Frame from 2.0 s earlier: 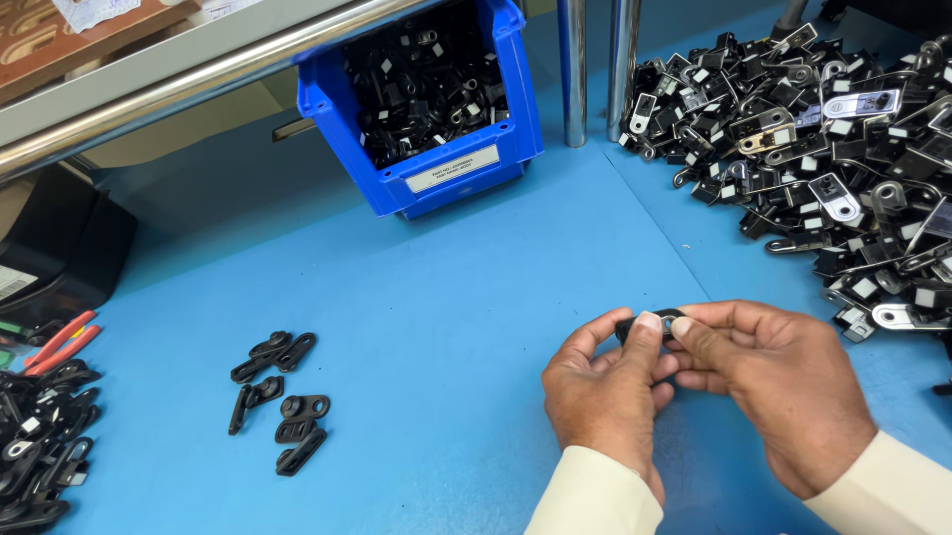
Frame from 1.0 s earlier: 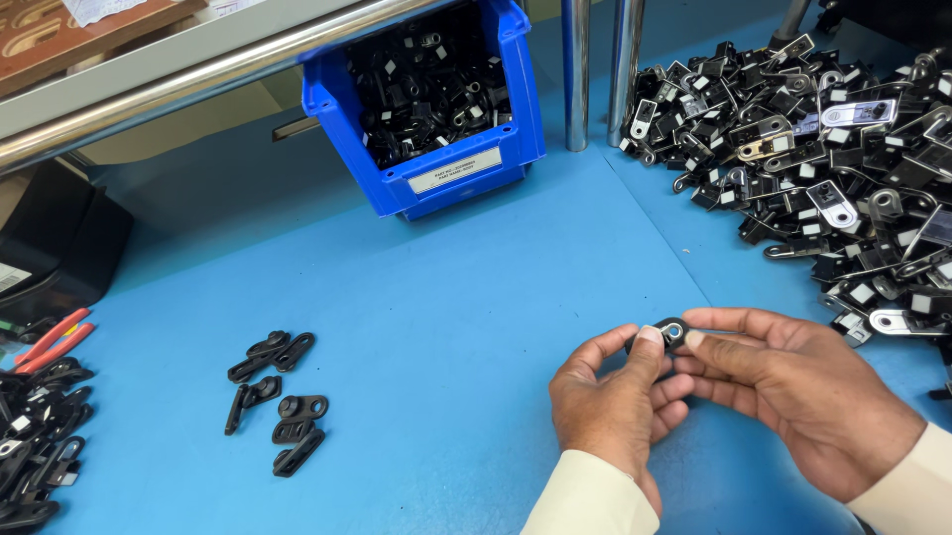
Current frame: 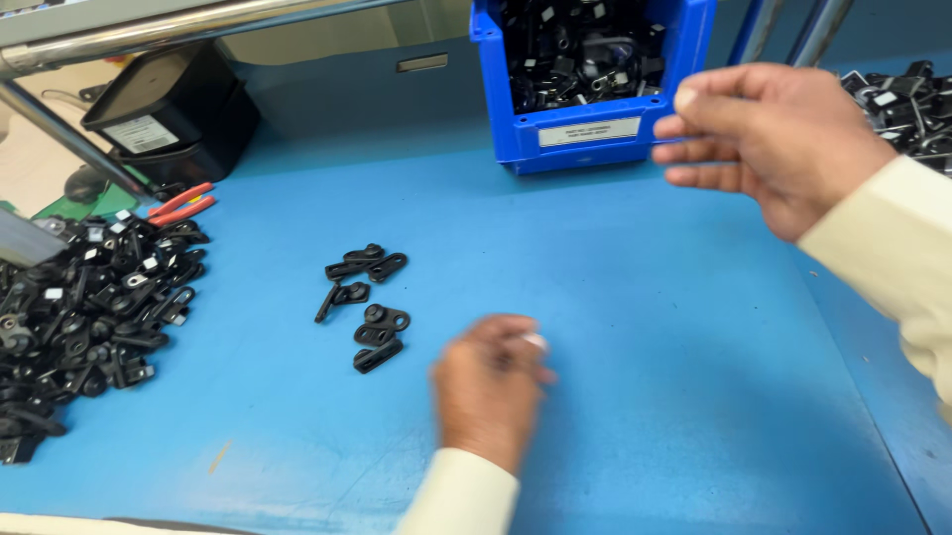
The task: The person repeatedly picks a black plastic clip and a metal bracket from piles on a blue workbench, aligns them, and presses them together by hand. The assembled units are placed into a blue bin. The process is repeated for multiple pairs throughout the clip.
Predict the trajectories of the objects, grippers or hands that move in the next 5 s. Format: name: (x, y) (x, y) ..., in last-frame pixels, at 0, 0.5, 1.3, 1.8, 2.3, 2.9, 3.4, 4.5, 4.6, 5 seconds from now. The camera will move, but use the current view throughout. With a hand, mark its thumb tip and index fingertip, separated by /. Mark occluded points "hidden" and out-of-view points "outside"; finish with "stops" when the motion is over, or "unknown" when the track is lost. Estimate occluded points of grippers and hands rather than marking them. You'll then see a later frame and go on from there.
black plastic clip: (378, 355) (460, 351) (594, 345) (671, 366) (671, 366) (696, 380) (722, 394) (729, 369) (725, 370) (719, 371)
metal bracket with black block: hidden hidden outside (898, 415) (793, 385) (729, 361) (727, 374) (725, 370) (722, 368) (716, 371)
left hand: (532, 341)/(533, 332) (378, 335)/(360, 302) (593, 355)/(578, 319) (649, 374)/(636, 319) (647, 366)/(643, 343) (660, 364)/(655, 371) (679, 376)/(683, 392) (703, 392)/(697, 374) (703, 385)/(700, 357) (711, 395)/(682, 360)
right hand: (690, 104)/(687, 101) (938, 386)/outside (936, 449)/outside (882, 432)/(893, 398) (790, 409)/(811, 380) (725, 377)/(739, 343) (728, 391)/(730, 363) (723, 377)/(720, 369) (725, 373)/(719, 364) (731, 364)/(721, 366)

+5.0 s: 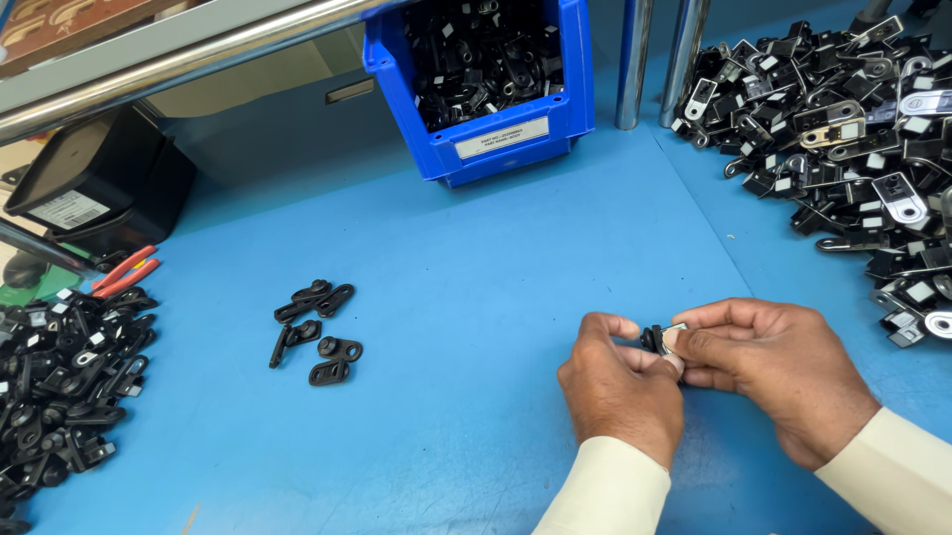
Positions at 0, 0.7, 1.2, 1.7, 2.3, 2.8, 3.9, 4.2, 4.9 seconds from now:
black plastic clip: (653, 342) (644, 339) (670, 353) (639, 340) (638, 329) (642, 329) (637, 333) (664, 334) (665, 327)
metal bracket with black block: (671, 339) (657, 342) (674, 351) (642, 340) (641, 329) (639, 332) (640, 333) (667, 332) (667, 329)
left hand: (666, 363)/(635, 335) (663, 361)/(638, 321) (681, 365)/(660, 324) (651, 355)/(634, 318) (648, 334)/(624, 310) (651, 331)/(611, 327) (659, 324)/(642, 325) (669, 335)/(664, 333) (654, 335)/(657, 337)
right hand: (681, 330)/(675, 334) (696, 331)/(693, 342) (696, 340)/(690, 363) (679, 370)/(663, 336) (682, 348)/(669, 351) (687, 343)/(675, 348) (687, 334)/(664, 339) (688, 324)/(676, 342) (697, 322)/(678, 323)

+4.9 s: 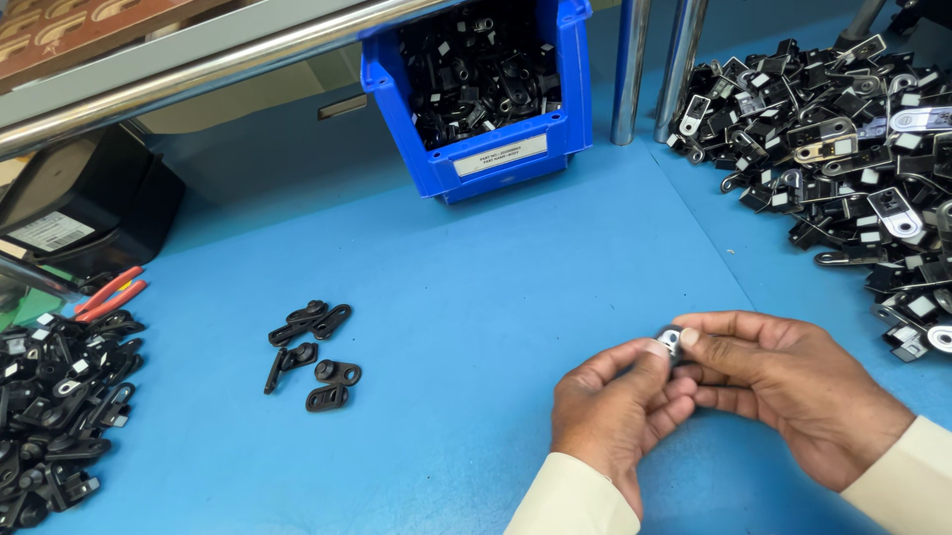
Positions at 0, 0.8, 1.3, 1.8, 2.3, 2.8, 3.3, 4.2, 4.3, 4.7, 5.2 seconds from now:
black plastic clip: (668, 342) (625, 356) hidden hidden hidden hidden hidden hidden hidden hidden hidden
metal bracket with black block: (669, 345) (617, 351) hidden hidden hidden hidden hidden hidden hidden hidden hidden
black plastic clip: (326, 398) (326, 398) (326, 398) (401, 377) (478, 355) (597, 372) (599, 398) (595, 382) (593, 386) (611, 393) (619, 391)
metal bracket with black block: hidden hidden hidden (851, 255) (812, 249) (785, 252) (745, 261) (712, 313) (706, 314) (685, 327) (675, 333)
left hand: (658, 351)/(660, 353) (615, 397)/(582, 367) (333, 396)/(321, 384) (366, 378)/(301, 363) (496, 350)/(475, 326) (595, 362)/(586, 350) (622, 415)/(585, 378) (584, 389)/(582, 392) (584, 375)/(583, 391) (600, 374)/(595, 376) (605, 375)/(601, 381)
right hand: (699, 336)/(679, 337) (633, 322)/(628, 320) (672, 330)/(658, 325) (873, 275)/(866, 254) (808, 229)/(808, 212) (781, 249)/(796, 231) (754, 274)/(743, 244) (721, 333)/(705, 302) (714, 337)/(705, 303) (681, 352)/(676, 311) (679, 351)/(673, 316)

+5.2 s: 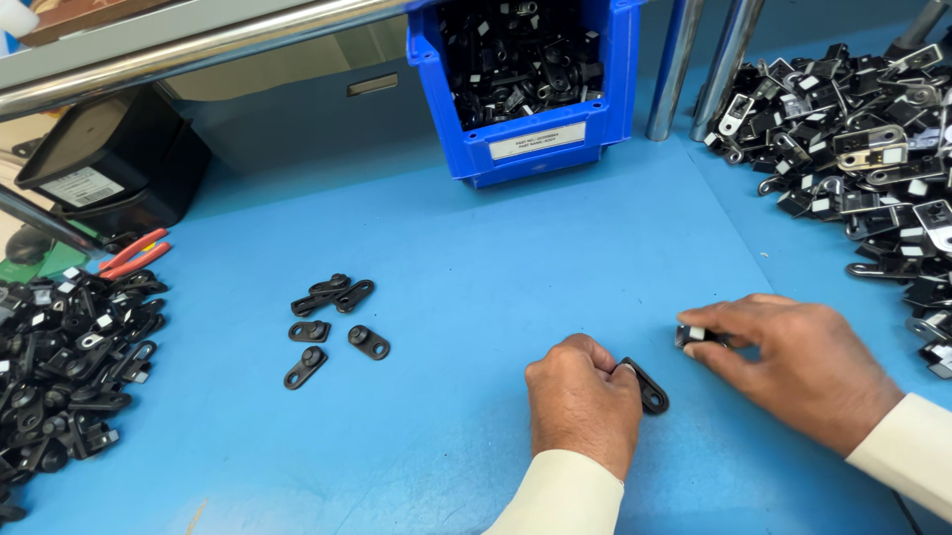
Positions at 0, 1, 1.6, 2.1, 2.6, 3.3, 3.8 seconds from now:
black plastic clip: (644, 386) (672, 404) (672, 365) (663, 364) (647, 366) (662, 373) (660, 364)
metal bracket with black block: (695, 336) (679, 385) (684, 360) (673, 363) (663, 361) (670, 373) (663, 364)
left hand: (622, 371)/(617, 377) (644, 366)/(643, 377) (668, 394)/(660, 372) (670, 391)/(638, 353) (660, 388)/(645, 350) (673, 390)/(661, 351) (671, 381)/(656, 344)
right hand: (697, 354)/(694, 319) (687, 402)/(683, 364) (687, 375)/(682, 353) (696, 357)/(685, 358) (681, 362)/(676, 354) (697, 362)/(694, 377) (706, 383)/(692, 376)

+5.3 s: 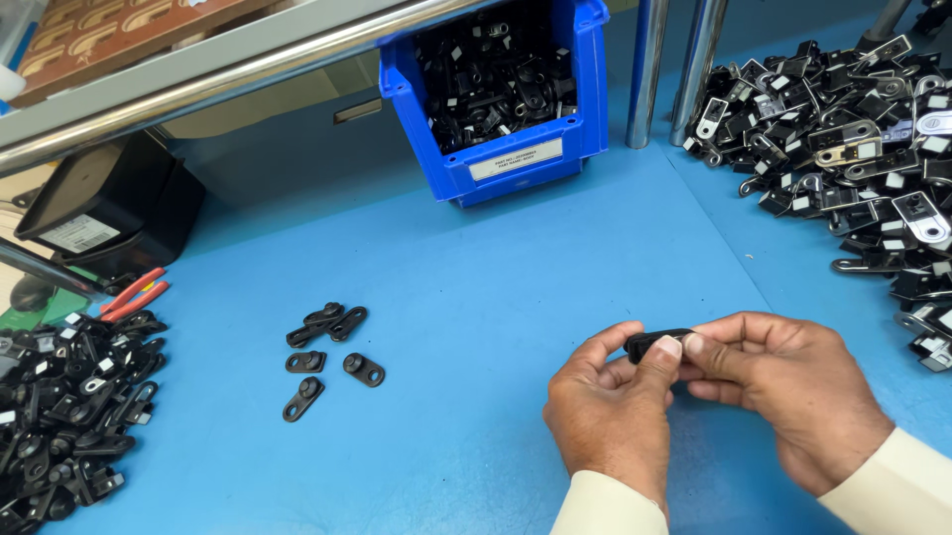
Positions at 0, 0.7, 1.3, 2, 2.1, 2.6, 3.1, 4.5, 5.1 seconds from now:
black plastic clip: (656, 345) (681, 335) (672, 340) (678, 352) (686, 346) (670, 358) hidden hidden hidden
metal bracket with black block: (660, 349) (682, 339) (675, 346) (688, 360) (697, 350) (670, 351) hidden hidden hidden
black plastic clip: (364, 369) (364, 369) (364, 369) (364, 369) (364, 369) (364, 369) (364, 369) (614, 365) (618, 359)
bunch of metal brackets: hidden hidden hidden hidden hidden hidden hidden (921, 305) (856, 318)
left hand: (667, 339)/(639, 332) (657, 323)/(658, 341) (673, 366)/(663, 357) (693, 370)/(659, 343) (694, 388)/(654, 339) (656, 372)/(645, 353) (538, 395)/(535, 382) (604, 380)/(612, 335) (624, 377)/(619, 336)
right hand: (702, 340)/(690, 349) (697, 341)/(678, 360) (700, 329)/(685, 337) (709, 331)/(694, 338) (718, 326)/(701, 335) (707, 342)/(692, 347) (582, 108)/(581, 91) (886, 291)/(895, 281) (818, 278)/(831, 251)

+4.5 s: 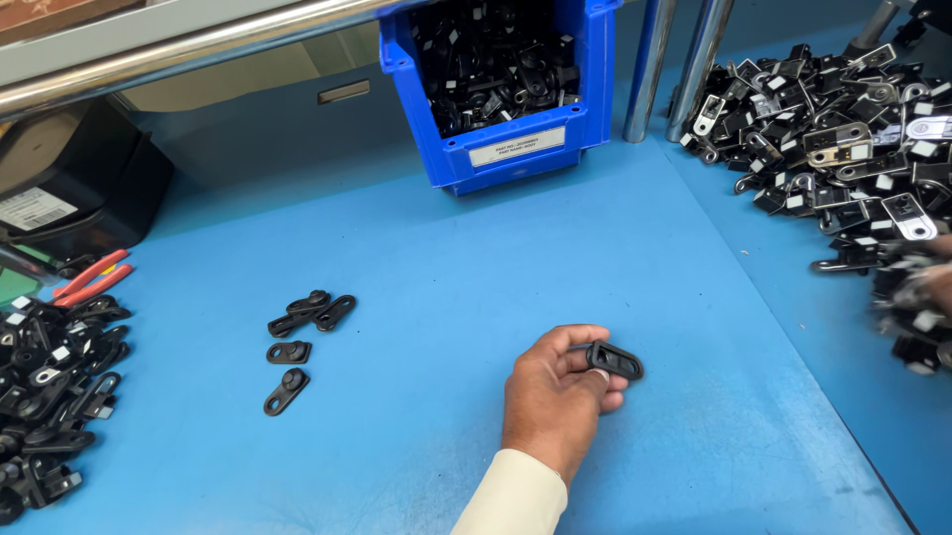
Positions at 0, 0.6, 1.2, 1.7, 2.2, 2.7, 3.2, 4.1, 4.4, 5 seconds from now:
black plastic clip: (614, 360) (619, 354) (598, 353) (609, 357) (611, 360) (652, 368) (641, 364) (645, 347) (650, 349) (639, 346)
metal bracket with black block: hidden (767, 274) (784, 252) (715, 317) (709, 312) (665, 353) (655, 373) (656, 342) (655, 341) (642, 342)
bunch of metal brackets: (913, 305) (877, 313) stops
left hand: (598, 375)/(606, 330) (619, 372)/(614, 331) (586, 357)/(576, 340) (587, 359)/(576, 341) (586, 348)/(585, 346) (624, 359)/(628, 373) (625, 359)/(623, 363) (655, 362)/(614, 337) (648, 362)/(618, 343) (643, 366)/(620, 327)
right hand: (859, 293)/(867, 282) (801, 277)/(813, 252) (787, 271)/(785, 235) (709, 338)/(713, 309) (710, 335)/(717, 302) (665, 370)/(673, 336) (669, 392)/(647, 354) (663, 333)/(658, 339) (661, 328)/(657, 336) (670, 322)/(657, 332)

